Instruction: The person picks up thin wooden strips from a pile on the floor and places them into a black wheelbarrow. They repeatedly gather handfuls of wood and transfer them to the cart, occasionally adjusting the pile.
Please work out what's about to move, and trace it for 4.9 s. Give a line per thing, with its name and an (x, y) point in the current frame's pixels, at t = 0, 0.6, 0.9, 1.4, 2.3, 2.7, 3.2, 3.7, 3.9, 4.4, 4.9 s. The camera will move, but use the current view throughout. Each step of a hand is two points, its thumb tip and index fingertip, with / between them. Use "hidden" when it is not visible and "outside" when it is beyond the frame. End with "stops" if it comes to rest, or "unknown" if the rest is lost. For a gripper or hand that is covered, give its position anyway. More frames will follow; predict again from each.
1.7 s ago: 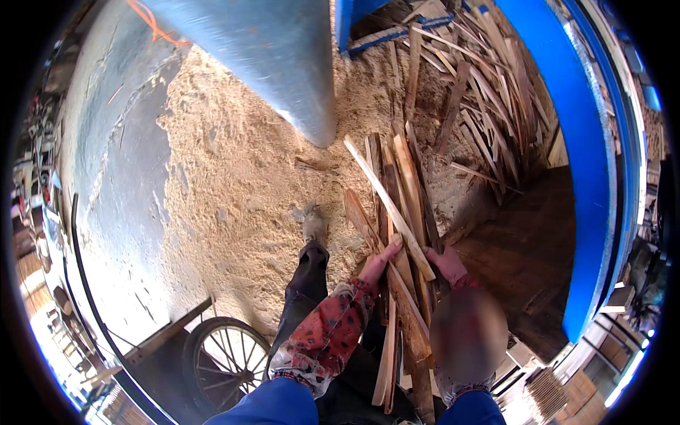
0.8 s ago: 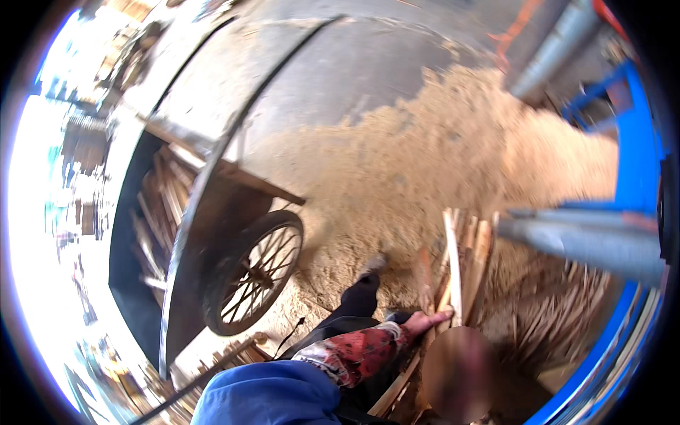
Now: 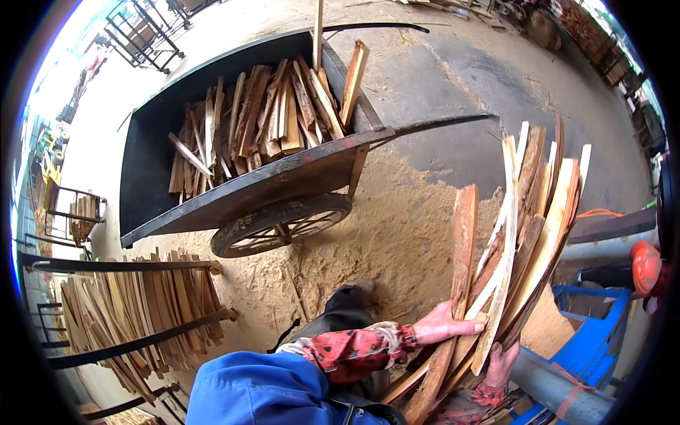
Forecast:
large bundle of wooden strips: (505, 266) (325, 138) (301, 127) (311, 114) (302, 112) stops
pair of pale wooden strips: hidden hidden hidden hidden (289, 137) (257, 166) (194, 181) (234, 114) (257, 107) (265, 103) (265, 103)
flat tan wooden strip: hidden hidden hidden hidden (325, 128) (344, 140) (306, 110) hidden hidden hidden hidden
curved light wooden strip: hidden hidden hidden (340, 119) (340, 119) (340, 119) (340, 118) (347, 119) (348, 121) (333, 93) (309, 84)
thick reddish bark slab: (353, 83) (353, 83) (353, 83) (353, 83) (353, 83) (353, 83) (353, 83) (353, 83) (353, 83) (353, 83) (367, 103)
long whitish wooden strip: hidden hidden hidden hidden hidden hidden (257, 45) (257, 45) (257, 45) (283, 75) (285, 77)
left hand: (481, 327)/(477, 302) (318, 214)/(328, 208) (291, 143)/(304, 149) (281, 90)/(280, 108) (294, 135)/(294, 141) (248, 198)/(250, 203) (160, 245)/(170, 238) (222, 155)/(223, 151) (259, 130)/(252, 126) (333, 157)/(334, 137) (308, 105)/(303, 99)
right hand: (494, 345)/(512, 319) (343, 209)/(373, 163) (310, 127)/(333, 122) (329, 91)/(350, 89) (343, 179)/(353, 168) (367, 214)/(380, 197) (335, 128)/(348, 115) (345, 133)/(356, 119) (356, 146)/(367, 127) (340, 126)/(353, 108) (381, 109)/(385, 102)

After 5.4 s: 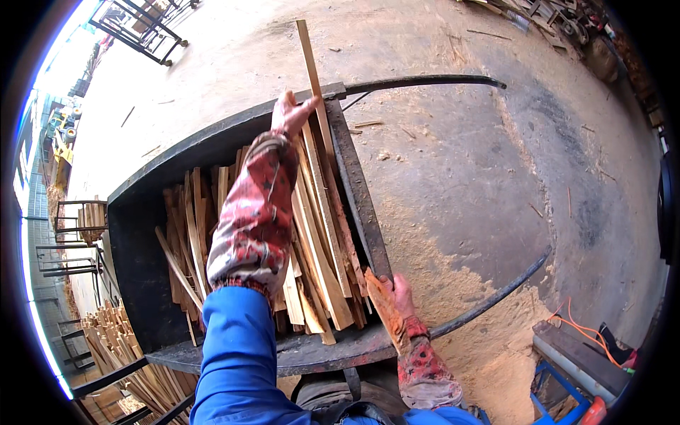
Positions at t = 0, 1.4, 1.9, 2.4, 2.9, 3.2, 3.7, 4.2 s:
thick reddish bark slab: (386, 308) (390, 314) (389, 327) (390, 300) (395, 304) stops
narrow plank with bark edge: (312, 80) (359, 145) stops
left hand: (316, 99)/(298, 101) (339, 204)/(326, 173) (363, 276)/(358, 244) (358, 275)/(360, 247) (350, 289)/(342, 262) (383, 243)/(381, 205) (328, 251)/(302, 227) (285, 284)/(265, 271)
right hand: (383, 278)/(387, 279) (374, 332)/(396, 308) (386, 325)/(397, 310) (384, 302)/(397, 286) (391, 308)/(405, 293) (391, 312)/(408, 293) (395, 322)/(412, 306) (359, 353)/(365, 343)

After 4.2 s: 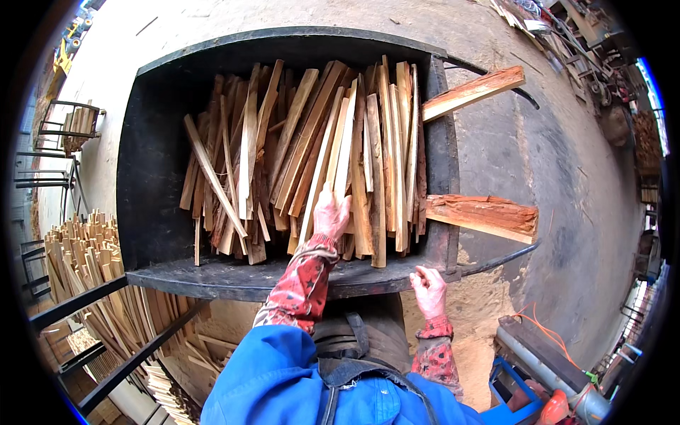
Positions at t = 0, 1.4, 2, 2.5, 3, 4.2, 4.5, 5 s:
left hand: (345, 199)/(325, 182) (391, 198)/(380, 189) (435, 282)/(435, 272) (446, 326)/(446, 320) (425, 392)/(425, 388) outside outside outside
right hand: (411, 277)/(417, 269) (313, 358)/(312, 355) (338, 371)/(336, 368) (358, 363)/(352, 359) (345, 372)/(343, 368) outside stops

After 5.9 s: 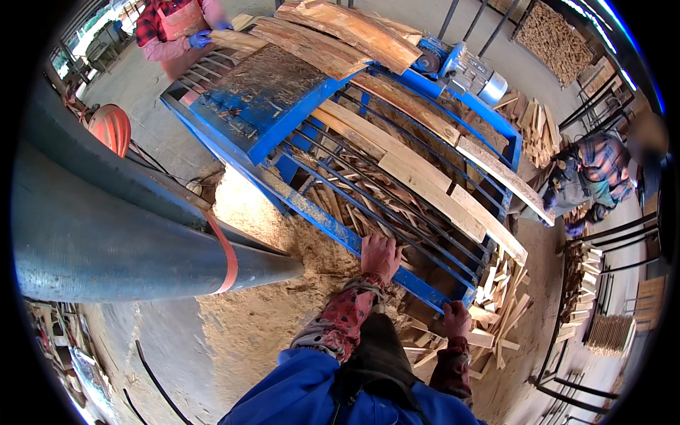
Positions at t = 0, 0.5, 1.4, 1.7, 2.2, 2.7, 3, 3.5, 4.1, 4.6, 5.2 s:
left hand: (400, 245)/(392, 244) (394, 246)/(386, 247) (402, 248)/(392, 248) (402, 247)/(391, 247) (402, 247)/(391, 248) (397, 245)/(389, 248) (394, 247)/(388, 245) (390, 271)/(384, 258) (332, 305)/(326, 302) (329, 286)/(324, 287) (358, 271)/(356, 269)
right hand: (446, 305)/(450, 307) (442, 309)/(445, 309) (444, 310)/(451, 308) (444, 310)/(450, 308) (443, 310)/(449, 308) (441, 310)/(447, 308) (440, 315)/(445, 312) (400, 347)/(404, 343) (364, 310)/(368, 307) (363, 269)/(369, 267) (389, 225)/(394, 217)

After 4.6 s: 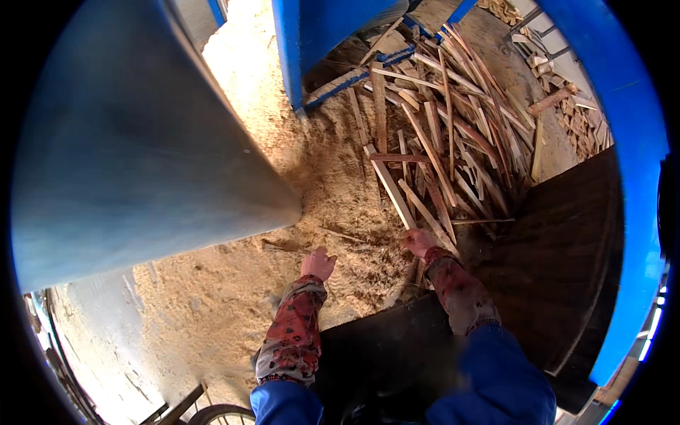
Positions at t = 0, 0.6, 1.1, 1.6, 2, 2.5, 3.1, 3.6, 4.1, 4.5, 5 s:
thin tan wooden stick: (428, 154) (427, 141) (444, 189) (444, 189) (434, 192) (396, 184) hidden hidden hidden hidden hidden
short brown wooden strip: (401, 157) (401, 157) (401, 157) (415, 157) (393, 181) (399, 189) hidden hidden hidden hidden hidden
bundle of yellow and brown strips: hidden hidden hidden hidden hidden (412, 187) (404, 194) (397, 196) (400, 199) (400, 221) (386, 268)
left hand: (337, 257)/(327, 256) (387, 242)/(381, 237) (390, 236)/(383, 234) (392, 237)/(386, 233) (395, 234)/(388, 231) (400, 234)/(389, 229) (410, 219)/(392, 216) (397, 210)/(389, 210) (397, 205)/(395, 209) (394, 221)/(396, 225) (378, 274)/(382, 278)
right hand: (401, 242)/(408, 241) (445, 186)/(452, 178) (443, 207)/(451, 201) (439, 169)/(444, 164) (429, 188)/(439, 182) (451, 189)/(457, 185) (429, 206)/(430, 215) (409, 223)/(413, 218) (407, 223)/(415, 211) (409, 242)/(417, 227) (395, 299)/(402, 279)

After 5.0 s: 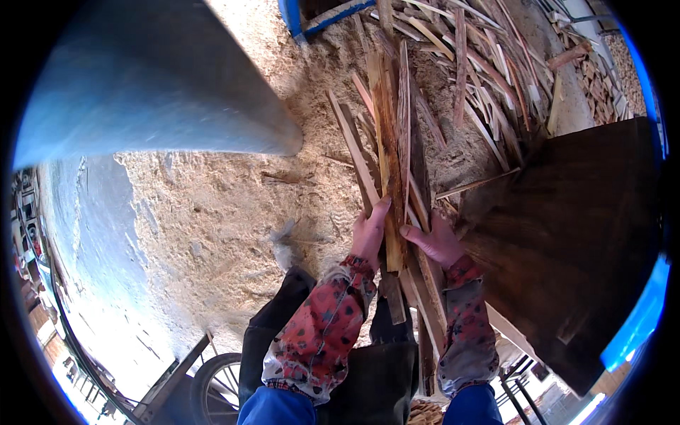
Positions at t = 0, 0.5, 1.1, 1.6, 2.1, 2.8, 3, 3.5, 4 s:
bundle of yellow and brown strips: (393, 197) (366, 306) (350, 331) (350, 308) (328, 321) (261, 394) (205, 421) hidden outside
left hand: (384, 200)/(389, 208) (357, 318)/(366, 317) (333, 323)/(349, 324) (329, 291)/(344, 297) (311, 314)/(322, 306) outside/(260, 382) outside/(212, 409) unknown
right hand: (403, 229)/(411, 209) (375, 346)/(384, 323) (351, 333)/(361, 329) (352, 298)/(360, 297) (333, 319)/(338, 302) outside/(291, 382) outside/(238, 421) unknown

